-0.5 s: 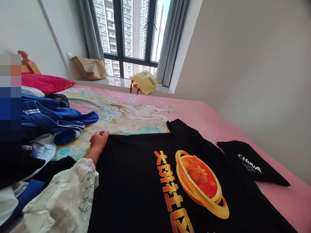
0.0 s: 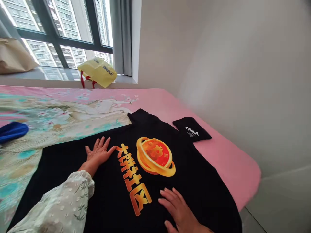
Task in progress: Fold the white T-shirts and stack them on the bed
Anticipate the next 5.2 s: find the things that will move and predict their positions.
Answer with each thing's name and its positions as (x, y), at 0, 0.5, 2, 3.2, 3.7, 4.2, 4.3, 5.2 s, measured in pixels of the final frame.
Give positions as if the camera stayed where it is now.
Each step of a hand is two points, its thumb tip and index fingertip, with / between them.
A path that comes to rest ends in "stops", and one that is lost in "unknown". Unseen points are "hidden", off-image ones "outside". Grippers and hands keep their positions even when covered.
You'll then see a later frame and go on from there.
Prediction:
black T-shirt with orange logo: (136, 176) (136, 176) (136, 176) (135, 197) (133, 193) stops
right hand: (170, 223)/(161, 202) (179, 227)/(171, 201) (262, 229)/(249, 214) outside outside (207, 168)/(205, 157) (196, 176)/(192, 161) (184, 163)/(182, 152)

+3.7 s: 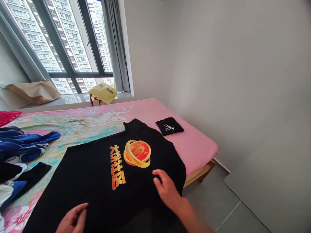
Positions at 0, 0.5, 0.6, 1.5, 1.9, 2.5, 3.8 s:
right hand: (156, 180)/(152, 174) (168, 148)/(169, 142) (157, 152)/(157, 144) (155, 148)/(156, 142) (155, 148)/(156, 141) (141, 151)/(137, 145) (145, 129)/(146, 128)

